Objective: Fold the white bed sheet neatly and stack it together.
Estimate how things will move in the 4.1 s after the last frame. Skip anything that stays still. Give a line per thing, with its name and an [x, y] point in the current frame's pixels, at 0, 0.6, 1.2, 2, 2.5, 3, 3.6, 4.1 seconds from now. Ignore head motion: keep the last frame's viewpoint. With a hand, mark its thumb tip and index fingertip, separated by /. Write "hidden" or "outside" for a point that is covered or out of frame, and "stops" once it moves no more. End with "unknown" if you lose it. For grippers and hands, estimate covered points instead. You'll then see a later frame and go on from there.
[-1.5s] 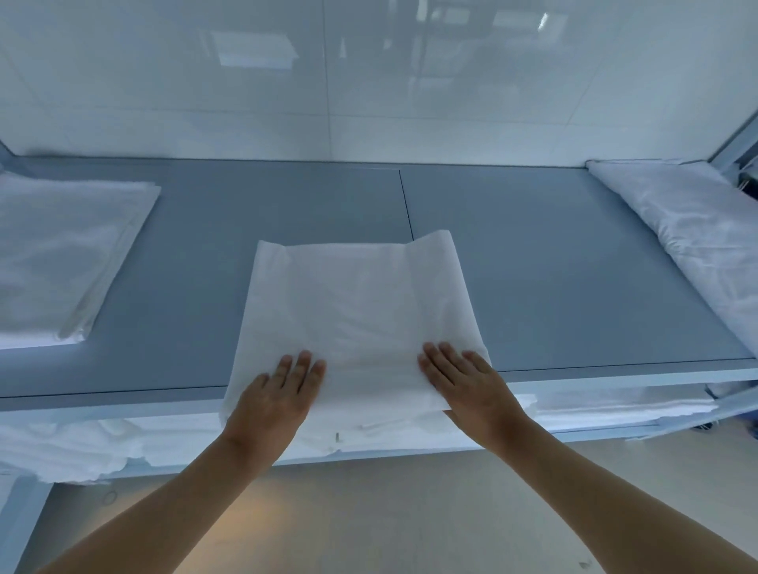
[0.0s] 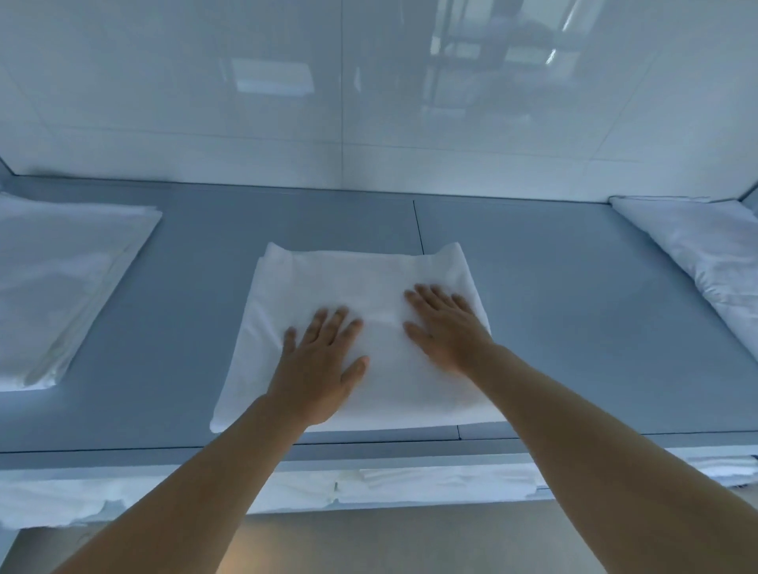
white bed sheet: [359, 337] [373, 345] [360, 376] [351, 359] [340, 367] [285, 358] [152, 308] outside
left hand: [362, 354]/[357, 317] [331, 323]/[331, 291] [350, 373]/[346, 327] [310, 335]/[325, 298] [285, 367]/[252, 334] [226, 338]/[200, 302] [81, 270]/[69, 234] outside
right hand: [409, 320]/[412, 288] [430, 345]/[457, 317] [404, 342]/[397, 305] [403, 287]/[418, 266] [393, 363]/[435, 337] [368, 368]/[389, 332] [242, 299]/[262, 261] [41, 228]/[61, 187]

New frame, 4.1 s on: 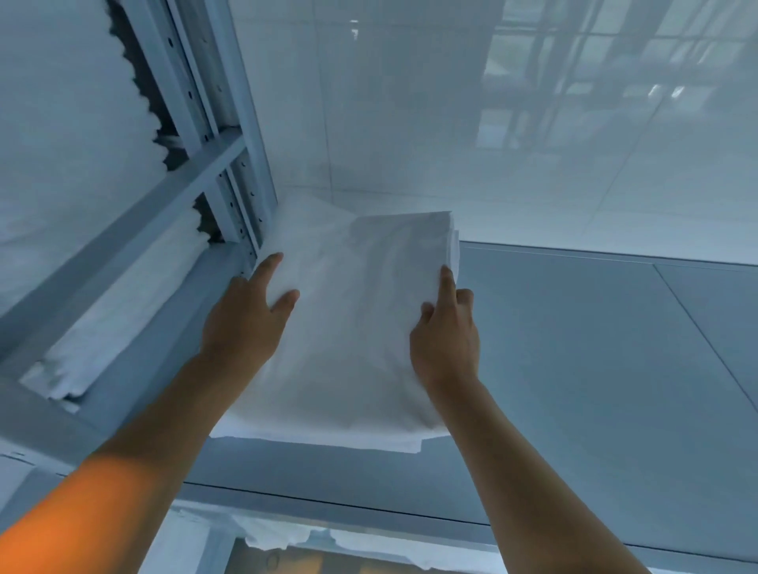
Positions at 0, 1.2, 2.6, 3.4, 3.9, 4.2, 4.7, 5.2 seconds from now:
white bed sheet: [353, 322] [461, 366] hidden hidden hidden hidden hidden hidden
left hand: [295, 288]/[275, 252] [406, 354]/[389, 326] outside outside outside outside outside outside
right hand: [433, 304]/[449, 268] [532, 374]/[548, 349] outside outside outside outside outside outside

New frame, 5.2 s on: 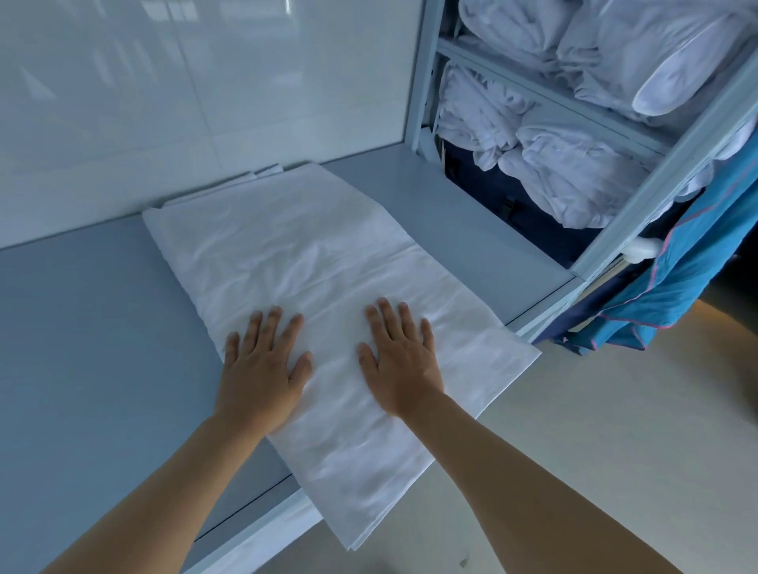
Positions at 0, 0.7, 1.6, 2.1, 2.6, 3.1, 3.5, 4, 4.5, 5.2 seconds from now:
white bed sheet: [332, 310] [141, 421] [172, 410] [148, 488] [105, 528] [110, 504] [100, 526] [11, 472] [50, 424] [117, 440]
left hand: [304, 354]/[296, 316] [69, 494]/[87, 425] [77, 405]/[43, 367] [47, 520]/[13, 468] outside outside outside outside outside [83, 514]/[65, 459]
right hand: [364, 342]/[374, 304] [172, 470]/[205, 406] [210, 346]/[202, 304] [211, 437]/[205, 379] [221, 529]/[216, 450] [255, 548]/[189, 454] [270, 532]/[193, 491] [126, 312]/[35, 282] [266, 428]/[192, 399] [148, 432]/[139, 378]

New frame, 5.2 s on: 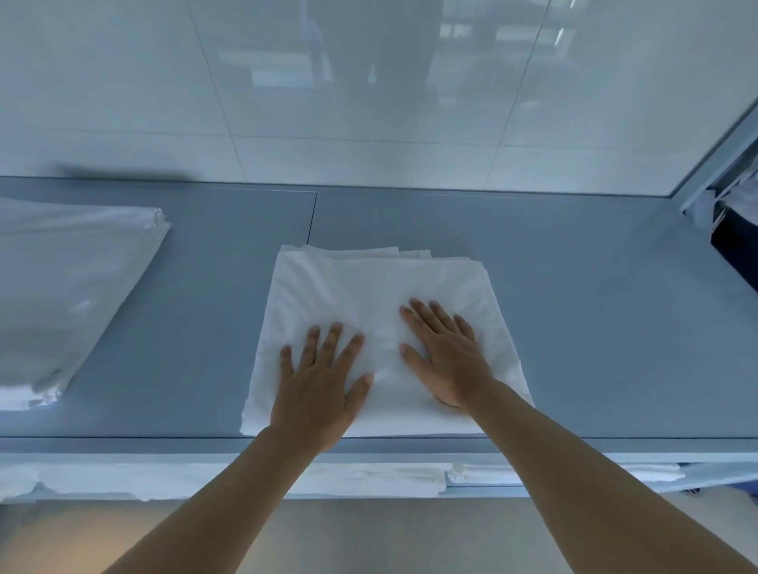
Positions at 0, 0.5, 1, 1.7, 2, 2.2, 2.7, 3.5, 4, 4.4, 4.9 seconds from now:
white bed sheet: [383, 341] [379, 348] [375, 368] [342, 379] [291, 390] [270, 380] [245, 341] [229, 337] [170, 303] outside outside
left hand: [364, 375]/[356, 335] [343, 354]/[339, 324] [326, 364]/[340, 334] [282, 369]/[268, 335] [226, 408]/[209, 365] [205, 397]/[190, 356] [181, 350]/[169, 314] [190, 301]/[162, 295] [110, 250]/[100, 234] outside outside
right hand: [404, 346]/[406, 307] [387, 358]/[412, 322] [406, 329]/[400, 286] [369, 367]/[395, 326] [321, 381]/[354, 339] [298, 372]/[333, 332] [267, 332]/[304, 299] [296, 307]/[341, 296] [251, 273]/[276, 257] [68, 190]/[100, 172] [49, 277]/[115, 263]

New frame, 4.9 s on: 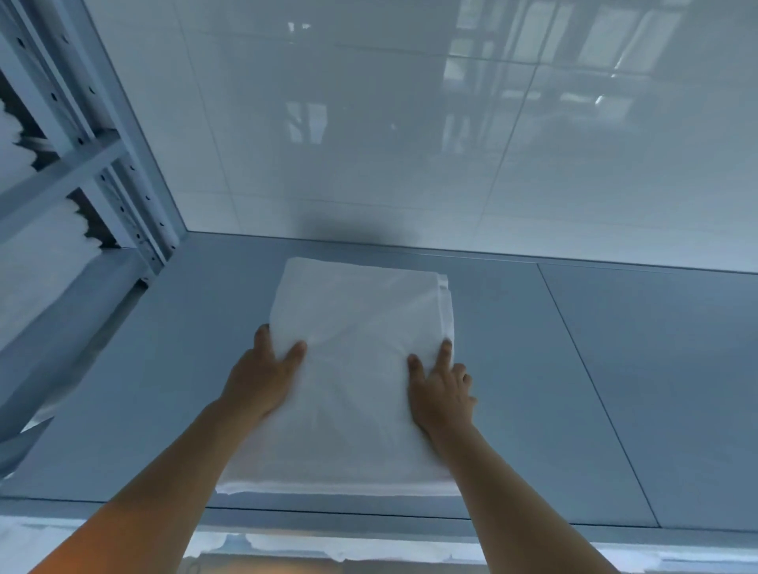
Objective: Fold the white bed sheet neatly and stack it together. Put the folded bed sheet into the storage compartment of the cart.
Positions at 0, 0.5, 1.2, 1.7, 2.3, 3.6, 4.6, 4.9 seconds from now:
white bed sheet: [355, 373] [364, 385] [483, 443] [604, 452] [609, 471] hidden hidden hidden
left hand: [300, 343]/[271, 333] [311, 360]/[281, 348] [428, 424]/[376, 399] [552, 430]/[491, 402] [553, 432]/[505, 452] unknown
right hand: [416, 355]/[451, 341] [427, 368]/[461, 349] [553, 434]/[580, 408] [673, 445]/[697, 422] [677, 465]/[693, 449] unknown

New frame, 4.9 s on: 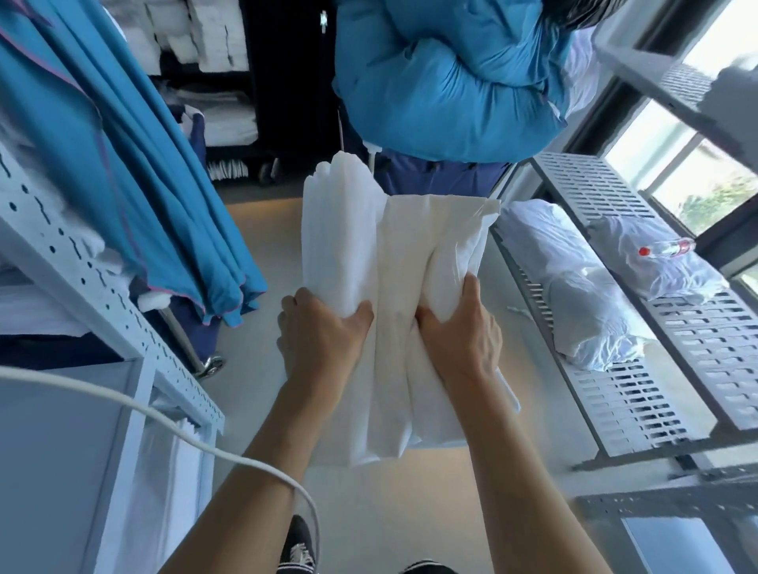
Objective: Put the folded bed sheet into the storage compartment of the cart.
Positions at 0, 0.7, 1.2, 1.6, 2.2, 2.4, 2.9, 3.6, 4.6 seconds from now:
white bed sheet: [394, 311] [362, 204] [374, 144] [345, 122] [274, 76] [259, 68] [243, 54] [257, 57] [208, 62]
left hand: [366, 300]/[320, 301] [339, 190]/[302, 197] [360, 135]/[328, 142] [330, 109]/[303, 120] [256, 60]/[229, 69] [242, 51]/[215, 57] [224, 41]/[204, 55] [242, 45]/[228, 58] [194, 56]/[181, 67]
right hand: [424, 306]/[462, 284] [384, 198]/[413, 183] [392, 144]/[410, 131] [359, 117]/[376, 102] [289, 73]/[306, 60] [275, 64]/[291, 50] [255, 48]/[269, 34] [265, 53]/[275, 46] [214, 58]/[220, 50]

